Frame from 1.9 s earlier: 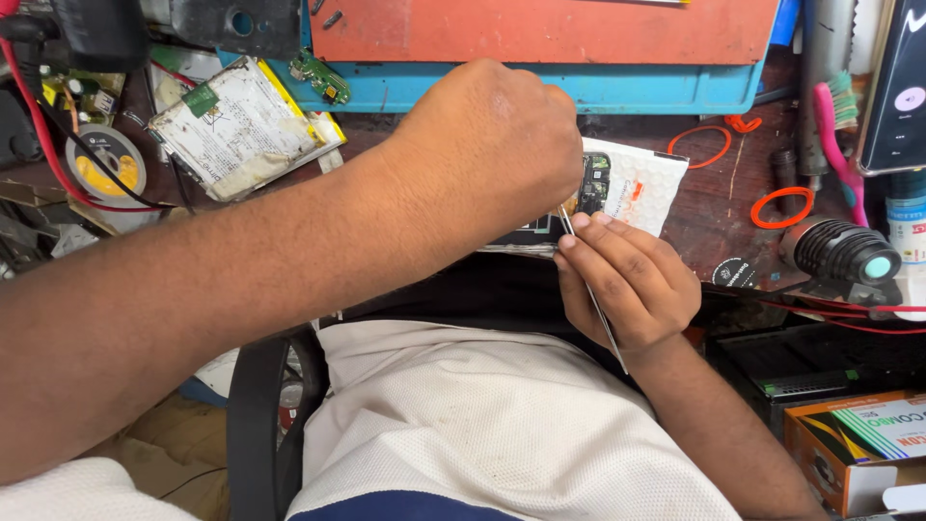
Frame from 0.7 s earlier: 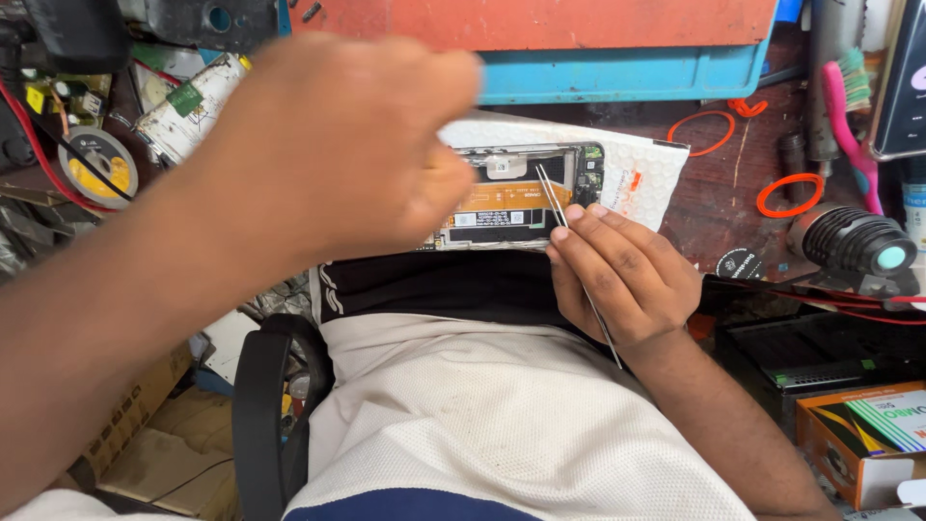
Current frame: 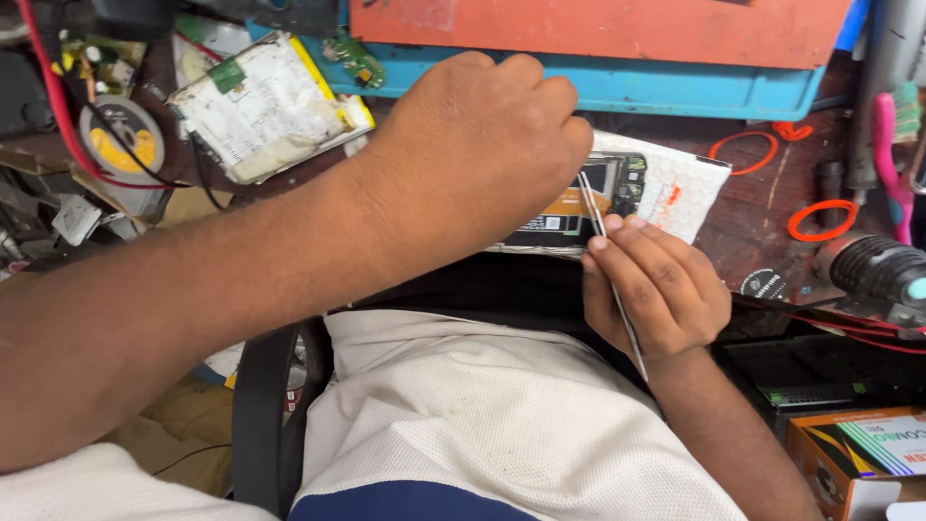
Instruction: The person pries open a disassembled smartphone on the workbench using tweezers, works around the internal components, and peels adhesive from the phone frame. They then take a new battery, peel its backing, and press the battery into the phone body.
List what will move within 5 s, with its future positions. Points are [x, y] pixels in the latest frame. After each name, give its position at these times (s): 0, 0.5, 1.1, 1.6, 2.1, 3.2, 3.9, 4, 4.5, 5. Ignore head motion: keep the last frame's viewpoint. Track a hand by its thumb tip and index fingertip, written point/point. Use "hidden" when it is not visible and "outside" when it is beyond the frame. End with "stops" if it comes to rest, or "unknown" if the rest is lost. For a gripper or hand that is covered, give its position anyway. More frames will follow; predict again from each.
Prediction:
disassembled smartphone: [550, 210] [587, 208] [615, 199] [650, 186] [677, 167] [733, 146] [726, 155] [842, 70] stops
metal tweezers: [612, 278] [644, 275] [665, 267] [687, 261] [719, 248] [755, 235] [756, 247] [799, 258] [867, 275] outside
left hand: [544, 164]/[537, 149] [589, 146]/[574, 128] [593, 148]/[588, 124] [583, 160]/[582, 103] [608, 105]/[624, 89] [644, 109]/[651, 88] [451, 183]/[401, 179] [401, 246]/[362, 245] [509, 275]/[460, 267] [797, 264]/[791, 216]
right hand: [594, 238]/[599, 240] [622, 238]/[630, 236] [642, 233]/[653, 228] [667, 224]/[677, 222] [698, 208]/[709, 206] [728, 196]/[741, 194] [725, 214]/[744, 209] [769, 220]/[791, 212] [823, 226]/[848, 229] [894, 253]/[918, 257]

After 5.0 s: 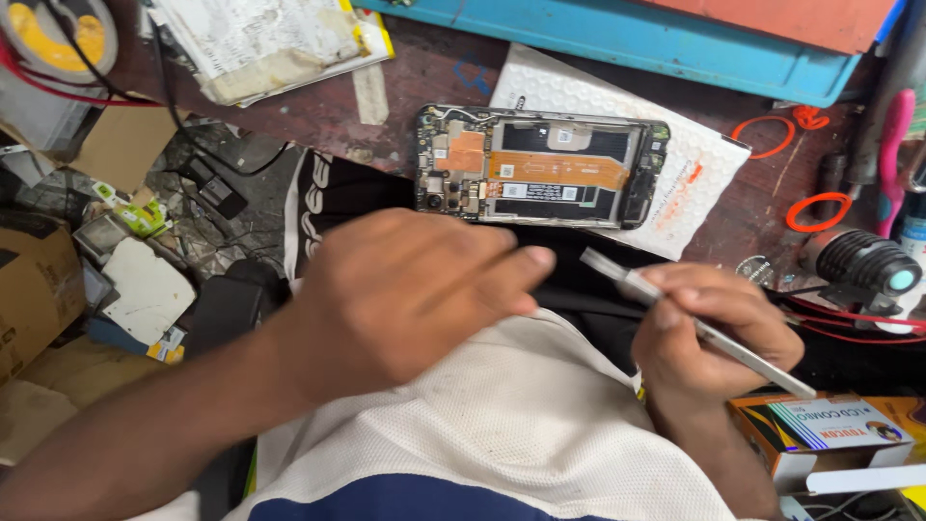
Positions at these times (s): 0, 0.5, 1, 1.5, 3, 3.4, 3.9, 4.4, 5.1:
disassembled smartphone: [541, 168] [541, 168] [541, 168] [582, 155] [617, 189] [615, 190] [610, 197] [601, 194] [600, 186]
metal tweezers: [697, 326] [660, 278] [756, 222] [629, 270] [627, 281] [628, 278] [628, 282] [621, 282] [630, 257]
left hand: [526, 307]/[522, 267] [444, 281]/[408, 273] [479, 173]/[461, 142] [527, 149]/[506, 141] [549, 159]/[555, 129] [551, 157]/[553, 126] [546, 171]/[552, 130] [546, 173]/[555, 120] [339, 71]/[367, 83]
right hand: [659, 290]/[675, 295] [671, 287]/[663, 270] [672, 180]/[707, 178] [586, 207]/[594, 211] [603, 236]/[610, 232] [604, 233]/[609, 228] [605, 233]/[605, 226] [598, 232]/[599, 226] [609, 203]/[609, 204]

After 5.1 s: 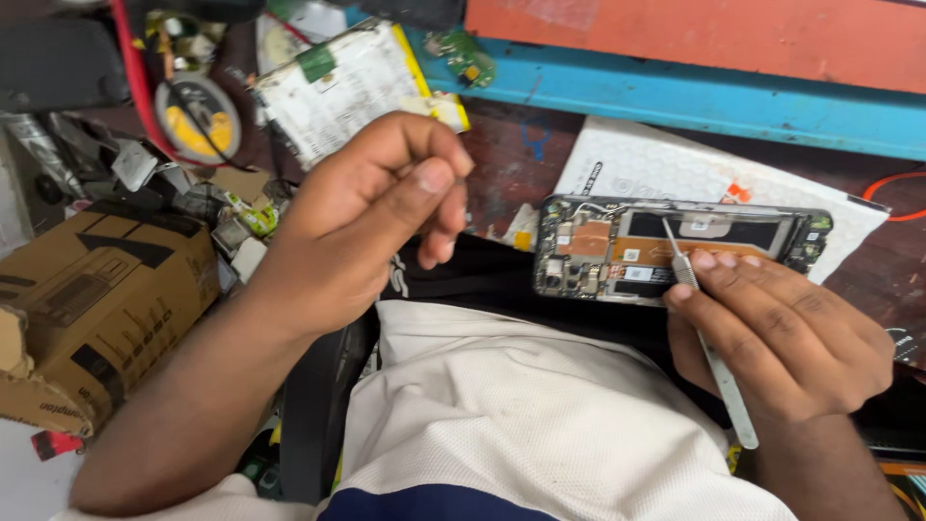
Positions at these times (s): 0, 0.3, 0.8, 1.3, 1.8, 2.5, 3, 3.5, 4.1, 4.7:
disassembled smartphone: [680, 255] [676, 242] [686, 253] [675, 227] [666, 194] [675, 207] [667, 186] [639, 190] [633, 194] [647, 188]
metal tweezers: [708, 333] [707, 327] [889, 335] outside [817, 304] outside outside outside outside [837, 287]
left hand: [433, 176]/[456, 177] [440, 170]/[428, 174] [513, 273]/[477, 232] [573, 273]/[594, 204] [596, 269]/[634, 219] [573, 271]/[640, 199] [673, 300]/[704, 246] [725, 296]/[741, 218] [689, 289]/[733, 218] [725, 277]/[734, 255]
right hand: [689, 274]/[688, 276] [688, 262]/[687, 273] [856, 351]/[917, 312] outside [715, 273]/[759, 291] [901, 304]/outside outside outside outside [799, 243]/[812, 240]

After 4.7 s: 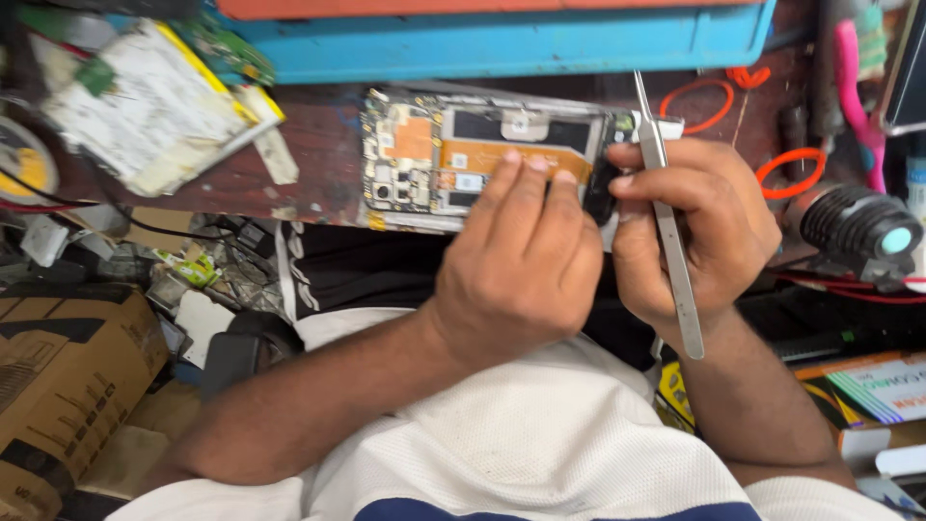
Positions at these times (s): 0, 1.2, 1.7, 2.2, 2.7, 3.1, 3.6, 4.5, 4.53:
disassembled smartphone: [499, 159] [488, 144] [495, 127] [490, 136] [494, 132] [491, 133] [479, 144] [480, 152] [480, 153]
metal tweezers: [667, 217] [645, 208] [652, 197] [659, 216] [666, 217] [663, 217] [650, 221] [648, 232] [649, 232]
left hand: [572, 229]/[572, 206] [539, 224]/[539, 211] [569, 215]/[558, 181] [561, 209]/[536, 191] [559, 214]/[540, 198] [561, 214]/[551, 207] [533, 252]/[516, 230] [551, 236]/[533, 236] [552, 234]/[534, 235]
right hand: [630, 182]/[634, 176] [617, 178]/[617, 171] [626, 168]/[622, 160] [633, 191]/[627, 173] [640, 192]/[636, 176] [636, 192]/[628, 172] [624, 198]/[616, 179] [621, 209]/[614, 190] [622, 210]/[614, 191]

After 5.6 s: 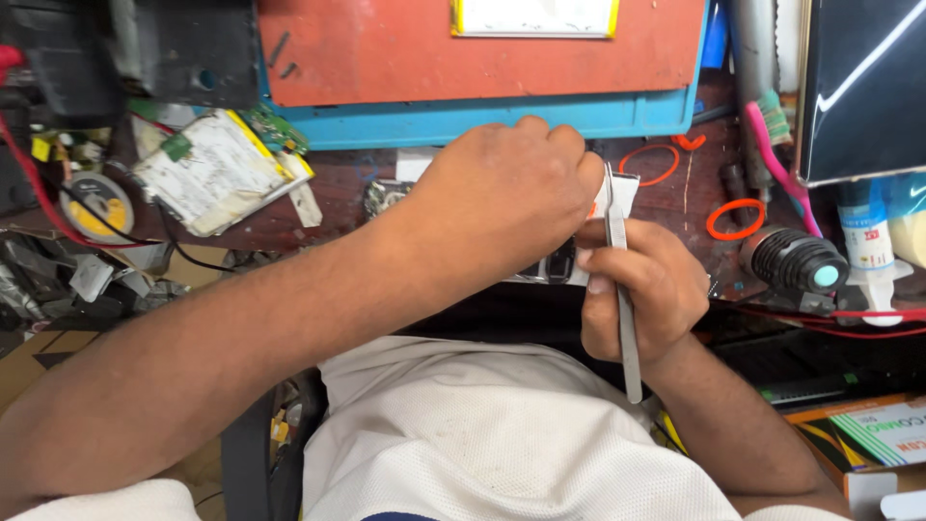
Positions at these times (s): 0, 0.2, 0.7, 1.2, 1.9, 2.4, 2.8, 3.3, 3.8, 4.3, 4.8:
disassembled smartphone: [477, 232] [481, 225] [478, 223] [473, 204] [479, 201] [478, 207] [470, 210] [477, 208] [480, 199] [483, 217] [486, 217]
metal tweezers: [622, 284] [633, 292] [597, 296] [609, 286] [616, 282] [613, 287] [613, 287] [620, 285] [620, 274] [617, 281] [614, 272]
left hand: [561, 202]/[553, 184] [571, 190]/[558, 174] [549, 191]/[548, 161] [551, 176]/[548, 156] [560, 177]/[558, 150] [567, 194]/[554, 159] [561, 201]/[541, 165] [367, 172]/[349, 170] [584, 172]/[599, 146] [587, 173]/[617, 111] [603, 171]/[615, 117]
right hand: [599, 268]/[600, 255] [601, 295]/[616, 272] [566, 290]/[582, 278] [582, 283]/[610, 269] [590, 292]/[627, 267] [591, 294]/[627, 269] [589, 294]/[628, 273] [595, 288]/[634, 266] [596, 277]/[638, 253] [588, 303]/[636, 276] [580, 290]/[628, 263]

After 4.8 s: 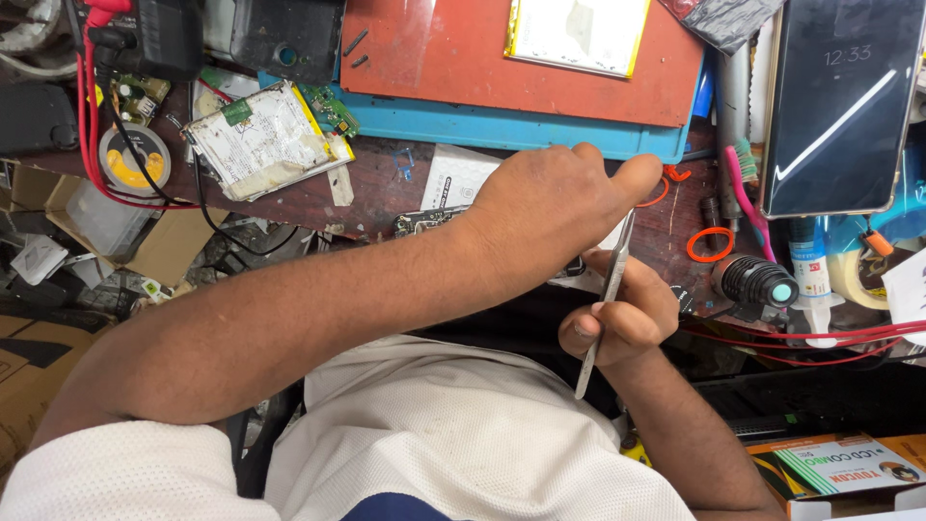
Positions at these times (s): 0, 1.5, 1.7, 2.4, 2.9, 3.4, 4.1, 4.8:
disassembled smartphone: [492, 243] [487, 254] [508, 248] [501, 255] [498, 255] [491, 257] [493, 259] [489, 270]
metal tweezers: [605, 304] [583, 280] [593, 279] [593, 283] [593, 290] [592, 290] [588, 290] [581, 287]
left hand: [599, 215]/[615, 169] [362, 158]/[351, 152] [520, 221]/[495, 221] [558, 213]/[552, 195] [563, 224]/[560, 204] [561, 218]/[551, 200] stops
right hand: [574, 317]/[617, 297] [559, 255]/[588, 262] [566, 254]/[597, 258] [570, 261]/[604, 266] [568, 262]/[605, 267] [569, 265]/[603, 270] [564, 271]/[601, 273] [555, 266]/[589, 270]

